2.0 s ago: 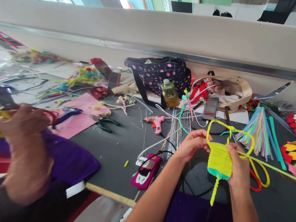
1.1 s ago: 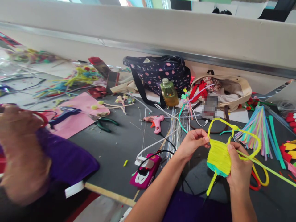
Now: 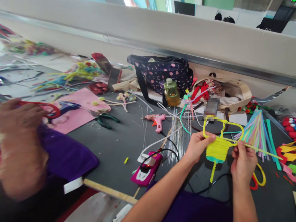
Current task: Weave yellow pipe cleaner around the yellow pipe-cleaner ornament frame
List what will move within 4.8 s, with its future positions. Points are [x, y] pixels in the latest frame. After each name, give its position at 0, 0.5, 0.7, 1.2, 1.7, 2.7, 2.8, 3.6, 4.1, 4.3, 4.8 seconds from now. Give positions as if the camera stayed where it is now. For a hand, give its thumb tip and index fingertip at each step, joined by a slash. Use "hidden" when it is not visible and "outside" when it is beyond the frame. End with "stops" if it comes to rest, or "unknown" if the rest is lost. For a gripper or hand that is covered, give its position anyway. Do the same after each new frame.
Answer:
yellow pipe-cleaner ornament frame: [218, 148] [216, 148] [214, 149] [211, 155] [222, 157] [230, 163] [230, 161] [232, 161] [247, 172] stops
thin binding wire: hidden hidden hidden hidden hidden hidden hidden [195, 129] [201, 131] [200, 129] [200, 128]
left hand: [217, 137]/[217, 138] [216, 136]/[215, 137] [215, 135]/[215, 136] [217, 139]/[217, 140] [220, 142]/[221, 140] [189, 129]/[189, 128] [190, 128]/[190, 128] [197, 126]/[198, 127] [199, 127]/[199, 127] stops
right hand: [242, 141]/[240, 144] [235, 140]/[235, 144] [232, 141]/[234, 144] [227, 141]/[228, 142] [234, 142]/[232, 142] [242, 144]/[240, 147] [242, 144]/[240, 147] [246, 146]/[244, 154] [208, 136]/[209, 132] [203, 132]/[206, 131] [199, 134]/[200, 135]

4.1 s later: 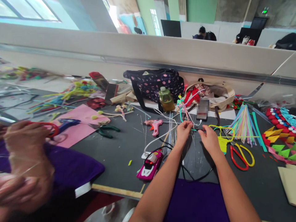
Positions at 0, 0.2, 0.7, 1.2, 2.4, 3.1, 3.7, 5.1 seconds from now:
thin binding wire: [195, 128] [193, 126] [193, 125] [197, 126] [200, 127] [201, 125] [197, 127] [191, 123]
left hand: [192, 124]/[193, 124] [192, 123]/[192, 124] [193, 122]/[192, 123] [191, 122]/[192, 121] [183, 129]/[184, 129] [184, 121]/[186, 119] [189, 123]/[189, 121] [180, 121]/[184, 118]
right hand: [200, 131]/[201, 127] [196, 128]/[198, 127] [193, 131]/[194, 131] [204, 129]/[205, 134] [219, 126]/[220, 130] [221, 126]/[222, 130] [210, 129]/[210, 131] [207, 130]/[207, 133]

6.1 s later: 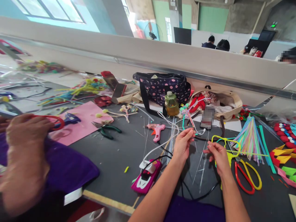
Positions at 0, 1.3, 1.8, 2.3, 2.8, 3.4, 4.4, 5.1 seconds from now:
thin binding wire: [201, 138] [213, 138] [212, 137] [212, 137] [214, 138] [214, 150] [213, 139] [215, 145]
left hand: [194, 131]/[193, 129] [204, 135]/[203, 137] [200, 134]/[201, 132] [201, 135]/[203, 135] [199, 132]/[201, 137] [216, 153]/[211, 163] [200, 133]/[198, 136] [215, 147]/[216, 148]
right hand: [210, 145]/[209, 146] [226, 142]/[226, 143] [226, 142]/[226, 143] [225, 142]/[225, 144] [230, 142]/[230, 144] [220, 146]/[219, 149] [230, 142]/[228, 145] [217, 147]/[215, 147]

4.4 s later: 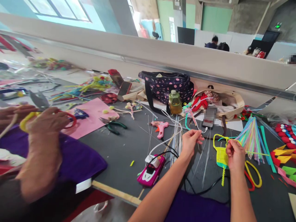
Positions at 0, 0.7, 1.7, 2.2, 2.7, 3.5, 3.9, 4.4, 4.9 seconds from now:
thin binding wire: [215, 137] [217, 142] [217, 137] [209, 140] [207, 140] [208, 140] [209, 141] [210, 140] [211, 137]
left hand: [202, 131]/[201, 134] [217, 143]/[217, 145] [205, 133]/[205, 136] [204, 134]/[204, 135] [204, 133]/[204, 134] [207, 134]/[206, 137] [210, 137]/[209, 141] [211, 138]/[210, 142] [200, 130]/[201, 134]
right hand: [231, 140]/[230, 143] [218, 144]/[217, 144] [228, 143]/[227, 141] [216, 142]/[211, 143] [209, 144]/[208, 146] [209, 145]/[210, 143] [210, 146]/[208, 145] [211, 146]/[209, 143] [225, 141]/[223, 144]

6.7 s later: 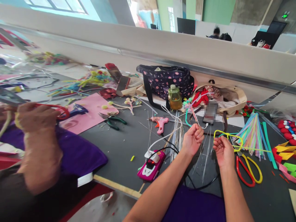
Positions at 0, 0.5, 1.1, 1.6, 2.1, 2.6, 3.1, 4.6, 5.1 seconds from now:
small bunch of straight silver wires: [206, 160] [206, 160] [206, 160] [206, 160] [206, 160] [206, 160] [206, 161] [214, 163] [243, 175]
thin binding wire: [209, 134] [209, 133] [209, 133] [209, 134] [208, 134] [200, 132] [194, 128] [195, 133] [209, 145]
left hand: [197, 125]/[197, 129] [196, 124]/[196, 128] [196, 124]/[196, 129] [196, 125]/[197, 129] [196, 125]/[195, 129] [192, 122]/[193, 124] [192, 122]/[194, 124] [193, 123]/[194, 124] [211, 144]/[211, 145]
right hand: [221, 137]/[220, 138] [222, 136]/[222, 138] [222, 136]/[222, 138] [222, 136]/[222, 138] [221, 137]/[221, 139] [210, 138]/[210, 140] [206, 139]/[210, 139] [218, 143]/[220, 146] [239, 160]/[240, 162]

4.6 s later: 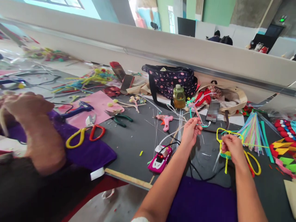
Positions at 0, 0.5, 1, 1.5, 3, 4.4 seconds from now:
small bunch of straight silver wires: [219, 155] [244, 166] [243, 179] [233, 185] [227, 186] [226, 185]
thin binding wire: [201, 128] [213, 140] [218, 146] [216, 146] [216, 147] [218, 150]
left hand: [199, 119]/[200, 120] [215, 139]/[215, 140] [220, 143]/[219, 144] [218, 141]/[218, 142] stops
right hand: [222, 138]/[223, 141] [240, 154]/[241, 155] [241, 160]/[240, 161] [230, 166]/[231, 169] [225, 170]/[226, 170] [224, 167]/[225, 168]

